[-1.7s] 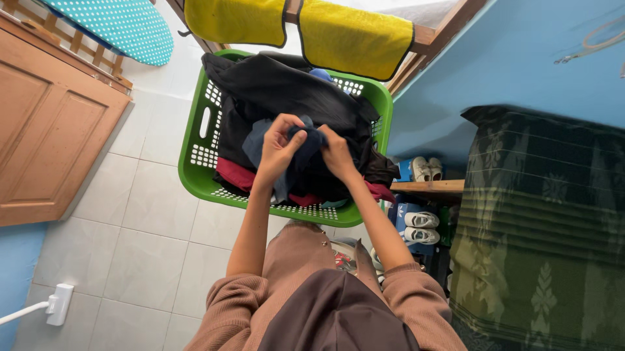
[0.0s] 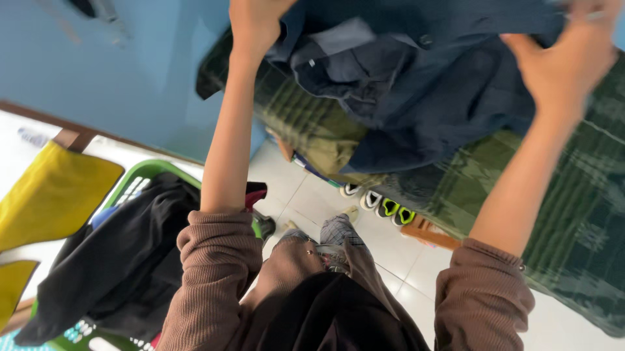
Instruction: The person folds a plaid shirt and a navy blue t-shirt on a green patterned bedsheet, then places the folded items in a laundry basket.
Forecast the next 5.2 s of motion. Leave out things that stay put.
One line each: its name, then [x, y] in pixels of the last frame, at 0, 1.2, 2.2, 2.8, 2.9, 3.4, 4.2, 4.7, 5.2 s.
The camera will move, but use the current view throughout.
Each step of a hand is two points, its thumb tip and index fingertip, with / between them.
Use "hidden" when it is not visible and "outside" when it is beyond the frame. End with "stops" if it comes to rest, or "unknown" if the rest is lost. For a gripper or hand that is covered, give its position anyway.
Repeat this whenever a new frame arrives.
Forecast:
navy short-sleeved shirt: [415, 73] [419, 97] [443, 72] [428, 95] [420, 94] [414, 85] [402, 152] [409, 123] [404, 136]
right hand: [513, 49]/[551, 19] [595, 151]/[586, 140] [520, 144]/[534, 143] [534, 156]/[603, 157] [472, 167]/[529, 153] [514, 181]/[517, 170] [493, 119]/[506, 102] [586, 83]/[603, 76] [534, 173]/[567, 181]

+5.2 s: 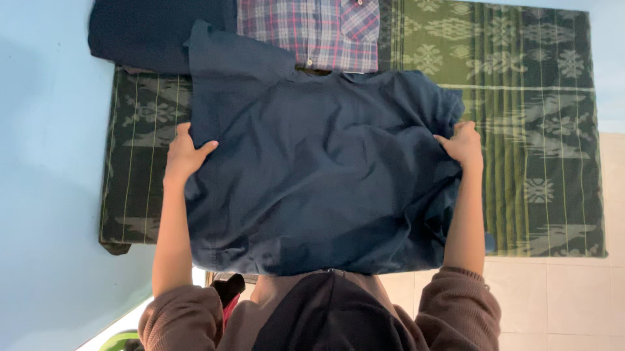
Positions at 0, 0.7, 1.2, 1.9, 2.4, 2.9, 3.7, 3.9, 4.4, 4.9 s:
navy short-sleeved shirt: [322, 171] [310, 173] [315, 195] [332, 175] [317, 166] [329, 149] stops
folded plaid shirt stack: [309, 32] [309, 32] [309, 32] [309, 32] [309, 32] [311, 20] [336, 15] [371, 3] [518, 19] [500, 43]
left hand: [212, 142]/[186, 124] [200, 149]/[169, 111] [216, 155]/[205, 116] [210, 67]/[222, 56] [243, 106]/[241, 86] [304, 69]/[309, 66] [287, 27]/[285, 16] [320, 20]/[316, 6] [454, 56]/[451, 37] [470, 40]/[450, 14]
right hand: [437, 136]/[463, 126] [434, 164]/[452, 134] [431, 147]/[440, 122] [443, 105]/[462, 93] [435, 99]/[466, 98] [357, 43]/[383, 45] [391, 35]/[389, 34] [435, 26]/[431, 21] [569, 55]/[573, 48] [559, 60]/[574, 52]

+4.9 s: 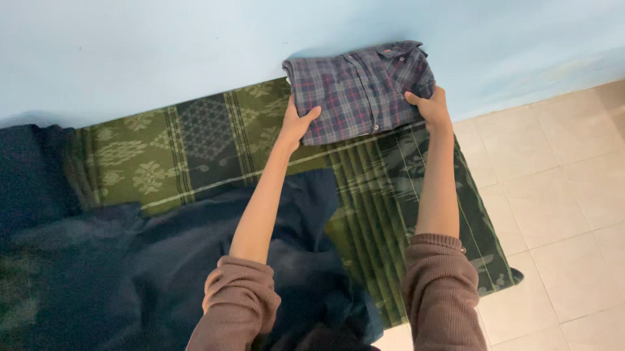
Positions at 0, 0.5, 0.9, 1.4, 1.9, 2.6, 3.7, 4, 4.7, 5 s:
navy short-sleeved shirt: [186, 278] [186, 278] [186, 278] [186, 278] [186, 278] [186, 278] [186, 278] [185, 306] [181, 298] [152, 318]
folded plaid shirt stack: [359, 94] [353, 92] [378, 88] stops
folded navy clothes stack: [35, 175] [35, 175] [35, 175] [21, 186] outside [189, 114] [258, 126] stops
left hand: [322, 109]/[301, 92] [286, 121]/[276, 113] [127, 158]/[129, 146] [7, 223]/outside outside [179, 157]/[183, 144] [153, 223]/[136, 195] [131, 219]/[123, 216] [135, 250]/[96, 247] [112, 276]/[93, 254]
right hand: [404, 94]/[416, 81] [400, 92]/[423, 82] [224, 135]/[220, 116] [79, 170]/[125, 158] [42, 187]/[56, 157] [237, 121]/[256, 89] [292, 189]/[289, 173] [307, 179]/[309, 170] [286, 213]/[288, 195] [303, 210]/[300, 208]

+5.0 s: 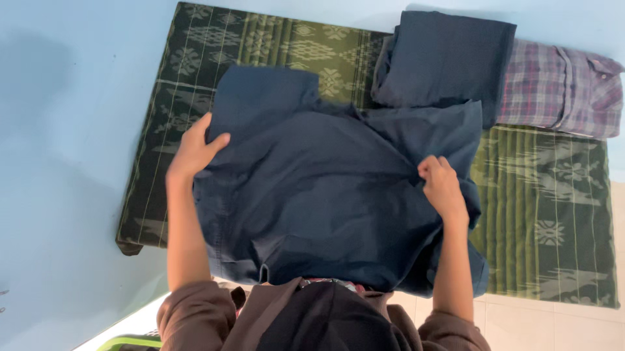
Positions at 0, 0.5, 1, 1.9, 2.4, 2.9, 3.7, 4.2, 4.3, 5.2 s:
navy short-sleeved shirt: [327, 195] [332, 201] [318, 190] [325, 183] [335, 180] [342, 186] [345, 194] [335, 189] [337, 189] [331, 187]
left hand: [230, 148]/[219, 119] [247, 107]/[239, 109] [227, 86]/[205, 49] [288, 101]/[316, 82] [271, 78]/[254, 47] [240, 164]/[205, 140] [310, 156]/[314, 137] [370, 158]/[375, 135] [369, 158]/[375, 135] [394, 182]/[400, 154]
right hand: [424, 173]/[423, 169] [311, 102]/[324, 107] [310, 51]/[326, 24] [354, 119]/[363, 98] [466, 95]/[480, 95] [449, 182]/[494, 182] [433, 177]/[448, 158] [472, 138]/[483, 132] [485, 128]/[496, 123] [461, 171]/[471, 161]

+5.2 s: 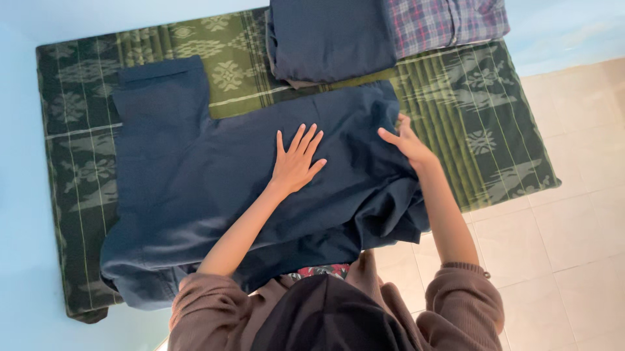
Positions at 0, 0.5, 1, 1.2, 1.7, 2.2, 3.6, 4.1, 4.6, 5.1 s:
navy short-sleeved shirt: [273, 185] [267, 184] [261, 187] [260, 183] [260, 183] [260, 183] [236, 194] [234, 205] [238, 220] [231, 218]
left hand: [324, 162]/[320, 132] [322, 150]/[322, 127] [312, 132]/[313, 110] [310, 129]/[305, 105] [300, 147]/[291, 118] [202, 157]/[187, 132] [80, 108]/[16, 64] [79, 188]/[78, 180] [72, 245]/[79, 236] [41, 183]/[15, 179]
right hand: [382, 131]/[392, 116] [411, 112]/[414, 96] [367, 85]/[368, 77] [319, 135]/[329, 104] [313, 139]/[318, 109] [227, 161]/[214, 131] [143, 80]/[151, 66] [194, 160]/[176, 134] [263, 193]/[240, 186] [181, 179]/[176, 165]

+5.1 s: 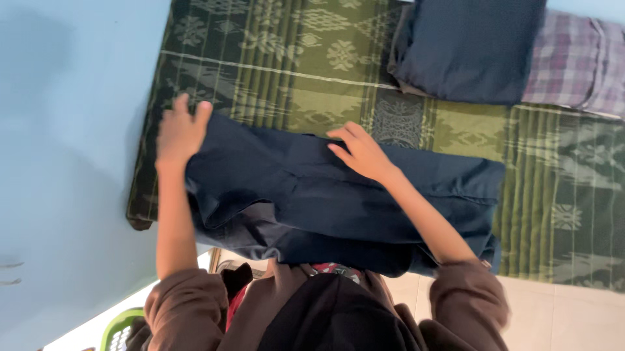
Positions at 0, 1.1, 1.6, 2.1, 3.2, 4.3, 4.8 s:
navy short-sleeved shirt: [337, 200] [332, 199] [339, 183] [332, 185] [332, 179] [346, 177] [343, 169]
left hand: [210, 108]/[189, 96] [222, 123]/[219, 89] [233, 101]/[210, 69] [322, 131]/[341, 112] [313, 145]/[327, 115] [225, 143]/[203, 126] [216, 157]/[197, 139]
right hand: [332, 150]/[332, 135] [436, 158]/[447, 150] [484, 135]/[503, 128] [478, 158]/[474, 133] [479, 170]/[473, 134] [300, 151]/[286, 134] [288, 160]/[278, 154]

